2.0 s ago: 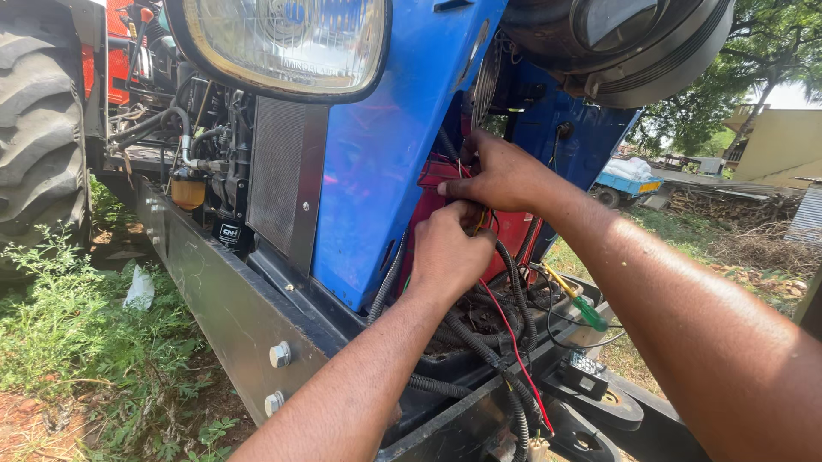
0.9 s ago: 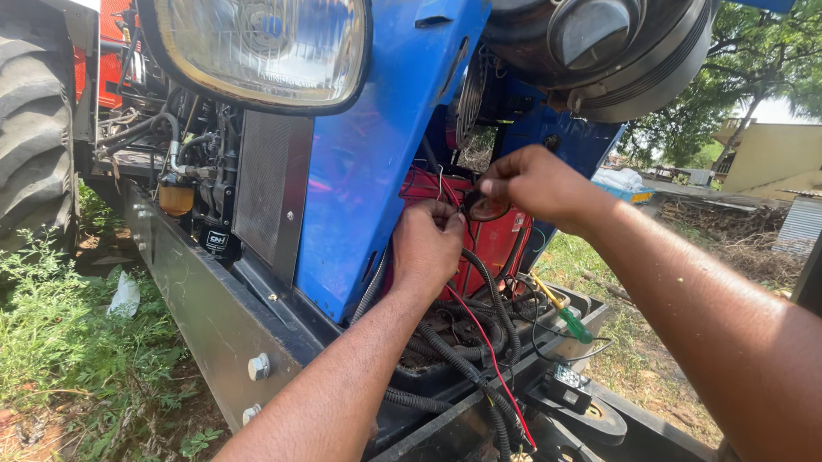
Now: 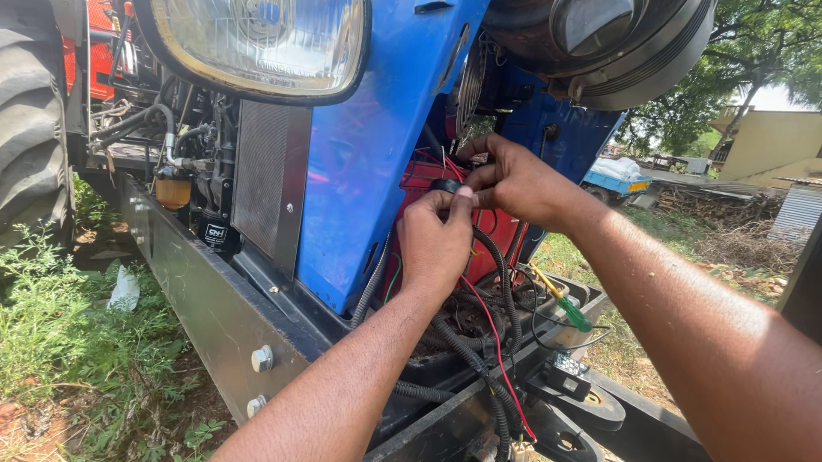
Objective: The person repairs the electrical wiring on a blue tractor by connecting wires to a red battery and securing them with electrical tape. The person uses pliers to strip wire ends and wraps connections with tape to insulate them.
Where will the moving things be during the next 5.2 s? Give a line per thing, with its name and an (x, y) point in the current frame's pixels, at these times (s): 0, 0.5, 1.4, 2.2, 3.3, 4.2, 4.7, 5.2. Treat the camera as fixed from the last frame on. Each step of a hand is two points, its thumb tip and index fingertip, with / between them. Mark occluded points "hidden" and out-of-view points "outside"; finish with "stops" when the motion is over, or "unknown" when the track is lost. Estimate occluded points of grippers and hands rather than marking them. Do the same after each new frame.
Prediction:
roll of black electrical tape: (444, 190) (445, 196) (466, 190) (430, 187) (442, 205) (479, 218) (508, 229) (492, 380)
bunch of thin coloured wires: (460, 193) (459, 197) (445, 193) (451, 195) (456, 190) (449, 197) (444, 201) (435, 207)
left hand: (465, 190)/(468, 210) (467, 226)/(445, 208) (451, 197)/(449, 209) (456, 181)/(461, 215) (463, 204)/(449, 197) (446, 190)/(454, 204) (460, 196)/(443, 202) (418, 189)/(451, 207)
right hand: (470, 200)/(462, 157) (474, 198)/(459, 163) (468, 191)/(462, 180) (425, 161)/(431, 183) (472, 180)/(471, 161) (457, 205)/(458, 203) (523, 231)/(490, 241) outside/(487, 454)

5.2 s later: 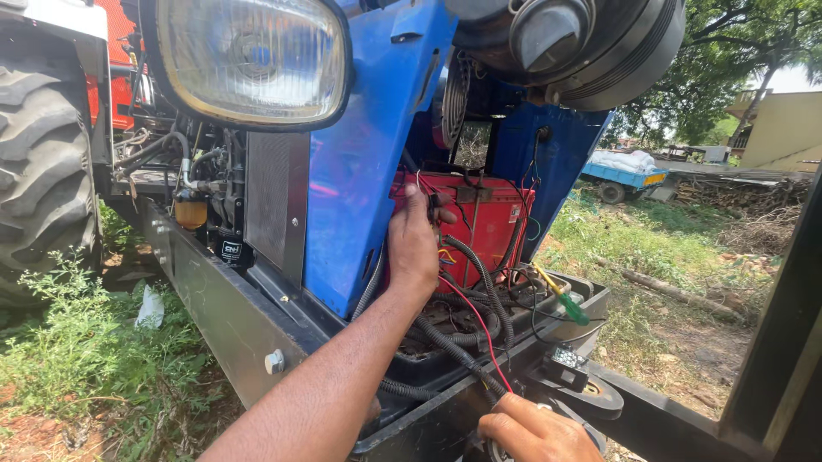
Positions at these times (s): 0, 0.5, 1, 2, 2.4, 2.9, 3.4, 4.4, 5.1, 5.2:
roll of black electrical tape: (485, 360) outside outside (572, 435) outside hidden hidden hidden hidden hidden
bunch of thin coloured wires: (430, 205) (431, 200) (450, 216) (452, 217) (433, 214) (439, 211) (444, 216) (437, 216) (434, 203) (433, 200)
left hand: (413, 190)/(446, 204) (439, 190)/(433, 195) (450, 192)/(451, 199) (441, 180)/(450, 193) (420, 193)/(430, 215) (450, 216)/(438, 196) (465, 220)/(447, 201) (450, 222)/(436, 202) (440, 205)/(410, 184) (437, 209)/(403, 179)
right hand: (500, 448)/(490, 428) outside/(471, 454) outside (565, 429)/(577, 376) outside/(559, 437) outside/(565, 439) outside/(562, 445) (462, 213)/(459, 202) (450, 196)/(454, 201) (450, 192)/(453, 199)

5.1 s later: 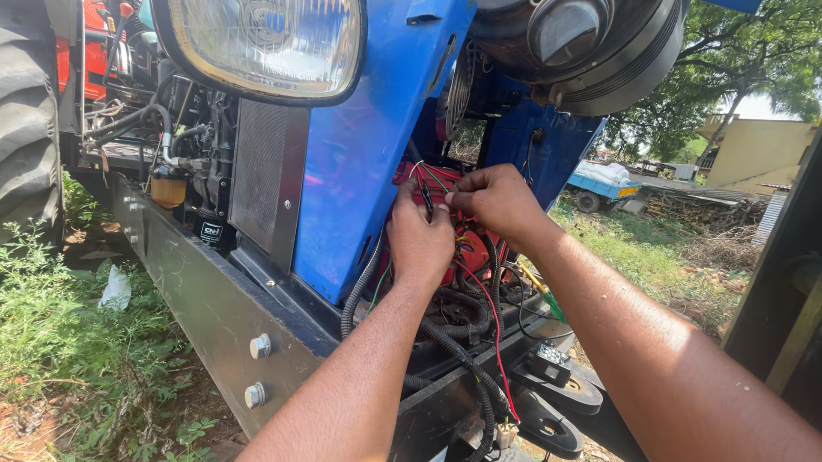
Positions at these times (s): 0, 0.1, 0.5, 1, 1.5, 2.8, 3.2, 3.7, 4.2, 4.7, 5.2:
left hand: (440, 205)/(412, 182) (437, 208)/(406, 176) (451, 216)/(451, 197) (457, 218)/(454, 202) (445, 212)/(445, 203) (437, 217)/(445, 210) (439, 219)/(445, 210) (436, 215)/(442, 209) (434, 221)/(432, 197) (444, 215)/(441, 206) (445, 205)/(442, 215)
right hand: (449, 197)/(452, 202) (449, 193)/(451, 201) (453, 192)/(451, 199) (465, 214)/(460, 202) (459, 202)/(459, 205) (451, 223)/(454, 212) (452, 218)/(459, 221) (448, 217)/(448, 205) (454, 192)/(450, 208) (445, 201)/(446, 197) (550, 363)/(549, 363)

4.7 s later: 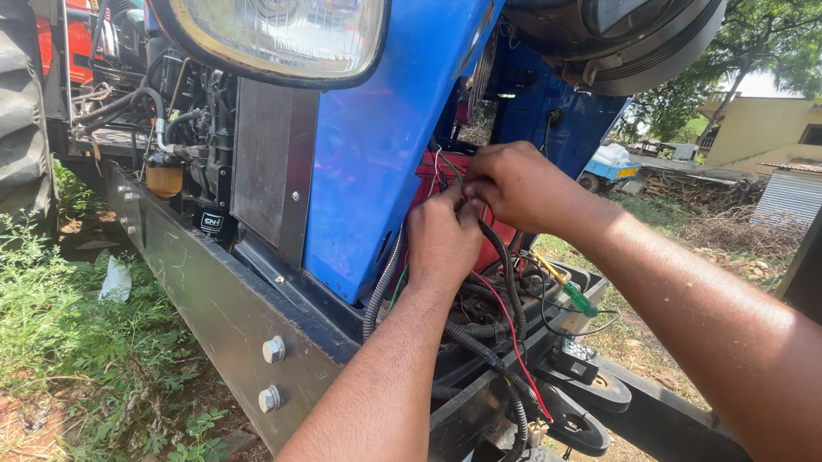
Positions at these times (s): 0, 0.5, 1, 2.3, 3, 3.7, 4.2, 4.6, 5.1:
roll of black electrical tape: outside outside outside (480, 169) (475, 189) (478, 203) (482, 205) (472, 210) (472, 208)
bunch of thin coloured wires: (459, 187) (460, 192) hidden (465, 194) (458, 191) (456, 213) (467, 212) (456, 215) (453, 210)
left hand: (473, 201)/(468, 191) (474, 190)/(469, 200) (480, 207)/(477, 198) (473, 183)/(449, 164) (454, 188)/(449, 190) (444, 200)/(446, 207) (464, 216)/(455, 186) (460, 227)/(448, 211) (452, 219)/(447, 203)
right hand: (474, 185)/(473, 181) (597, 361)/(592, 359) outside (490, 179)/(474, 175) (481, 190)/(483, 198) (488, 204)/(479, 193) (491, 204)/(479, 198) (484, 207)/(473, 202) (483, 206)/(473, 200)

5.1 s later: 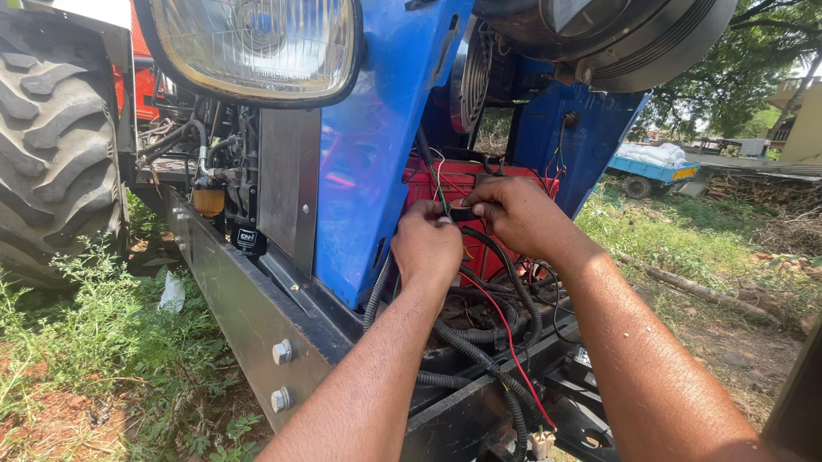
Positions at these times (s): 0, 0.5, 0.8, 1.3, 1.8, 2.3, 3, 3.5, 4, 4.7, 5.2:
roll of black electrical tape: (466, 213) (468, 212) (468, 212) (471, 210) (481, 222) (452, 205) (466, 189) (460, 190) (445, 190) (485, 194) hidden
bunch of thin coloured wires: (446, 216) (451, 221) (452, 223) (448, 213) (455, 215) (457, 209) (462, 215) (470, 215) (449, 202) (459, 202) hidden
left hand: (444, 225)/(439, 209) (441, 222)/(449, 219) (443, 217)/(447, 214) (453, 210)/(448, 215) (456, 233)/(452, 178) (472, 210)/(446, 182) (457, 212)/(433, 188) (468, 199)/(474, 201) (460, 193)/(462, 196) (464, 188)/(451, 182) (442, 226)/(432, 232)
right hand: (476, 210)/(467, 205) (479, 210)/(467, 203) (482, 210)/(472, 205) (486, 208)/(474, 204) (488, 233)/(475, 222) (463, 204)/(464, 193) (465, 172)/(460, 173) (462, 173)/(458, 176) (441, 166)/(455, 181) (485, 210)/(485, 194) (378, 244)/(392, 232)

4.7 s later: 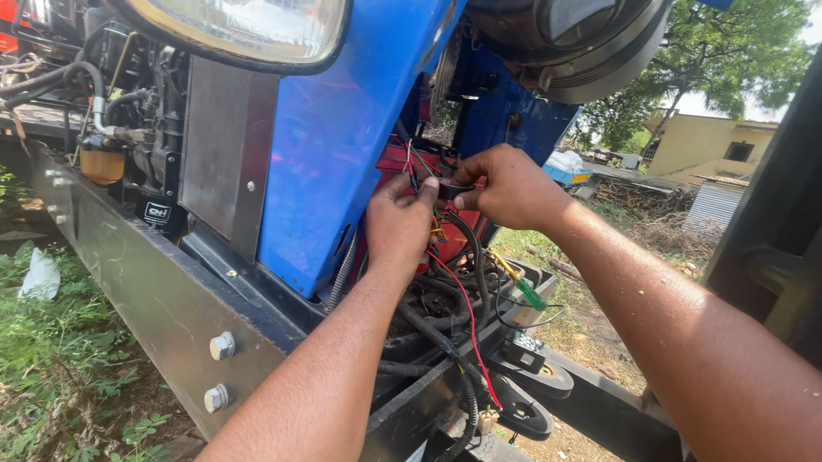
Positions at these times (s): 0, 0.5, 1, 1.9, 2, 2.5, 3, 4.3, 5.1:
roll of black electrical tape: (455, 190) hidden hidden (429, 173) (434, 166) (451, 170) (441, 170) (480, 172) (433, 190)
bunch of thin coloured wires: (428, 195) hidden hidden (455, 200) (459, 193) (474, 187) (463, 195) (442, 195) (460, 198)
left hand: (436, 182)/(419, 174) (407, 217)/(396, 223) (535, 227)/(521, 220) (460, 178)/(419, 166) (461, 168)/(432, 164) (481, 174)/(470, 176) (447, 160)/(460, 184) (462, 195)/(459, 187) (450, 178)/(443, 179)
right hand: (454, 205)/(454, 189) (348, 232)/(360, 221) (523, 192)/(522, 207) (418, 145)/(438, 154) (447, 142)/(439, 147) (472, 160)/(471, 144) (479, 182)/(467, 131) (487, 154)/(477, 148) (476, 202)/(456, 161)

